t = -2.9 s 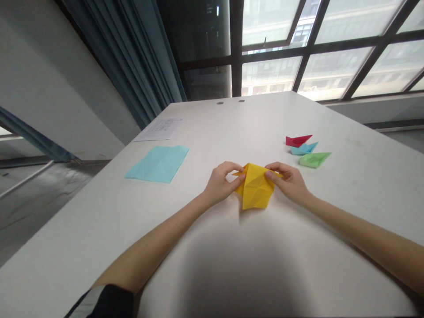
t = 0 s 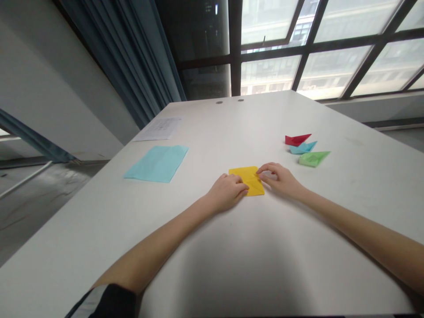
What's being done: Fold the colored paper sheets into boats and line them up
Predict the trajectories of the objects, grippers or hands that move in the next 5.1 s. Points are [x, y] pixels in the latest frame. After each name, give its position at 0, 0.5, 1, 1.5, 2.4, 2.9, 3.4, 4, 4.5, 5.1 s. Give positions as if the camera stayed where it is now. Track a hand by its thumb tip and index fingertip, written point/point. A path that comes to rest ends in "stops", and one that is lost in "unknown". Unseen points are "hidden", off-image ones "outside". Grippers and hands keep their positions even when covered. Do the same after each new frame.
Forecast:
left hand: [247, 192]/[248, 192] [247, 191]/[249, 178] [247, 191]/[240, 171] [238, 182]/[236, 173] [235, 184]/[239, 183] [245, 187]/[248, 185] [238, 180]/[237, 175] [238, 186]/[243, 187] [238, 186]/[243, 186] [235, 173]/[233, 174]
right hand: [261, 177]/[257, 175] [257, 185]/[252, 183] [257, 185]/[251, 178] [265, 179]/[262, 171] [268, 184]/[261, 183] [257, 190]/[251, 182] [258, 187]/[255, 180] [258, 187]/[254, 180] [262, 190]/[254, 190] [258, 196]/[253, 189]

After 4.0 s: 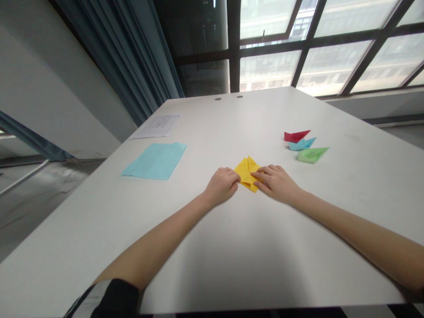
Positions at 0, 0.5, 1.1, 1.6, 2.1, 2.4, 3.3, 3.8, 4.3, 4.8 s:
yellow origami paper: [248, 174] [249, 174] [249, 168] [248, 164] [248, 157] [261, 142] [246, 177] [247, 174] [246, 179] [246, 179]
left hand: [235, 182]/[240, 183] [235, 182]/[240, 182] [232, 169]/[230, 170] [237, 172]/[228, 164] [237, 172]/[228, 163] [231, 171]/[229, 165] [235, 177]/[237, 177] [231, 174]/[232, 170] [232, 179]/[239, 180] [237, 183]/[245, 184]
right hand: [255, 183]/[252, 175] [259, 185]/[251, 186] [255, 192]/[250, 184] [255, 180]/[258, 176] [258, 171]/[270, 160] [269, 160]/[273, 153] [258, 176]/[254, 173] [261, 174]/[259, 169] [262, 176]/[256, 176] [256, 182]/[249, 176]

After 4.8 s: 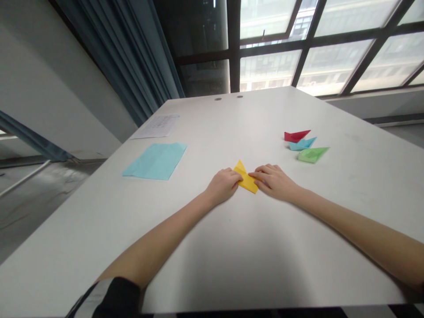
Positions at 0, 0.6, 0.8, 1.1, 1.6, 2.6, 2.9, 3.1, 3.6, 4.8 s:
yellow origami paper: [246, 178] [246, 178] [245, 177] [248, 181] [248, 181] [246, 175] [246, 175] [248, 173] [253, 170] [258, 175]
left hand: [238, 183]/[245, 183] [234, 176]/[232, 171] [233, 176]/[234, 173] [234, 181]/[241, 180] [236, 182]/[240, 181] [242, 179]/[240, 175] [247, 181]/[243, 176] [246, 178]/[247, 175] [243, 181]/[252, 171] [244, 182]/[247, 178]
right hand: [256, 182]/[249, 176] [256, 181]/[252, 175] [256, 181]/[252, 175] [256, 182]/[252, 174] [258, 184]/[250, 183] [255, 187]/[250, 185] [254, 183]/[250, 181] [255, 180]/[251, 178] [258, 177]/[254, 166] [265, 169]/[257, 165]

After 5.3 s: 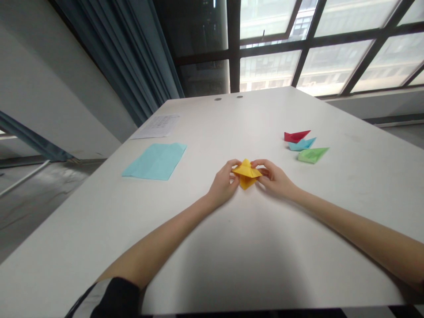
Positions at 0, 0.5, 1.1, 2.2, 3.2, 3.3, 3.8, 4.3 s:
yellow origami paper: [246, 173] [247, 178] [247, 181] stops
left hand: [237, 177]/[242, 164] [235, 179]/[245, 172] [243, 183]/[246, 174] [245, 189]/[246, 177] [239, 179]/[245, 177] [240, 180]/[245, 178] [238, 181]/[246, 182] [231, 179]/[244, 180]
right hand: [257, 179]/[253, 168] [261, 180]/[250, 174] [254, 181]/[249, 180] [261, 183]/[251, 178] [257, 177]/[249, 175] stops

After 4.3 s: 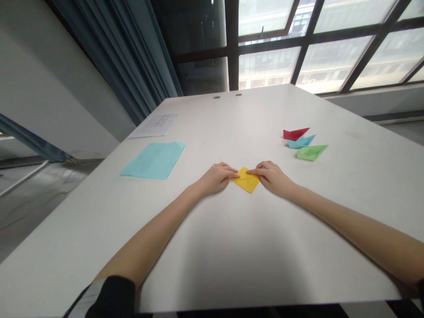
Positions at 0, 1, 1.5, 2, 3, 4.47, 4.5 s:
yellow origami paper: [246, 180] [247, 167] [245, 174] [245, 175] [245, 175] [247, 180] [247, 180]
left hand: [229, 177]/[241, 178] [234, 167]/[235, 167] [236, 176]/[236, 172] [236, 177]/[239, 173] [243, 178]/[239, 172] [245, 181]/[245, 178] [245, 181]/[243, 178]
right hand: [258, 174]/[247, 172] [262, 168]/[255, 165] [259, 173]/[255, 171] [256, 174]/[252, 169] [252, 174]/[253, 172] [253, 177]/[252, 176] [253, 178]/[252, 176]

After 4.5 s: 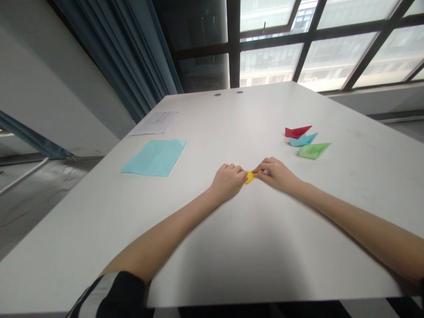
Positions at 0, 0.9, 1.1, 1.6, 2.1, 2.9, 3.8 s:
yellow origami paper: [249, 178] [248, 165] [245, 165] [249, 170] [251, 166] [252, 173] [250, 169]
left hand: [247, 178]/[245, 176] [245, 173]/[239, 171] [248, 169]/[241, 172] [245, 169]/[244, 163] [239, 166]/[246, 163] [250, 174]/[248, 167] [246, 166]/[245, 165]
right hand: [256, 175]/[255, 174] [257, 171]/[257, 169] [254, 174]/[254, 172] [253, 172]/[251, 162] [259, 165]/[253, 162] [255, 166]/[254, 165] [252, 169]/[250, 165]

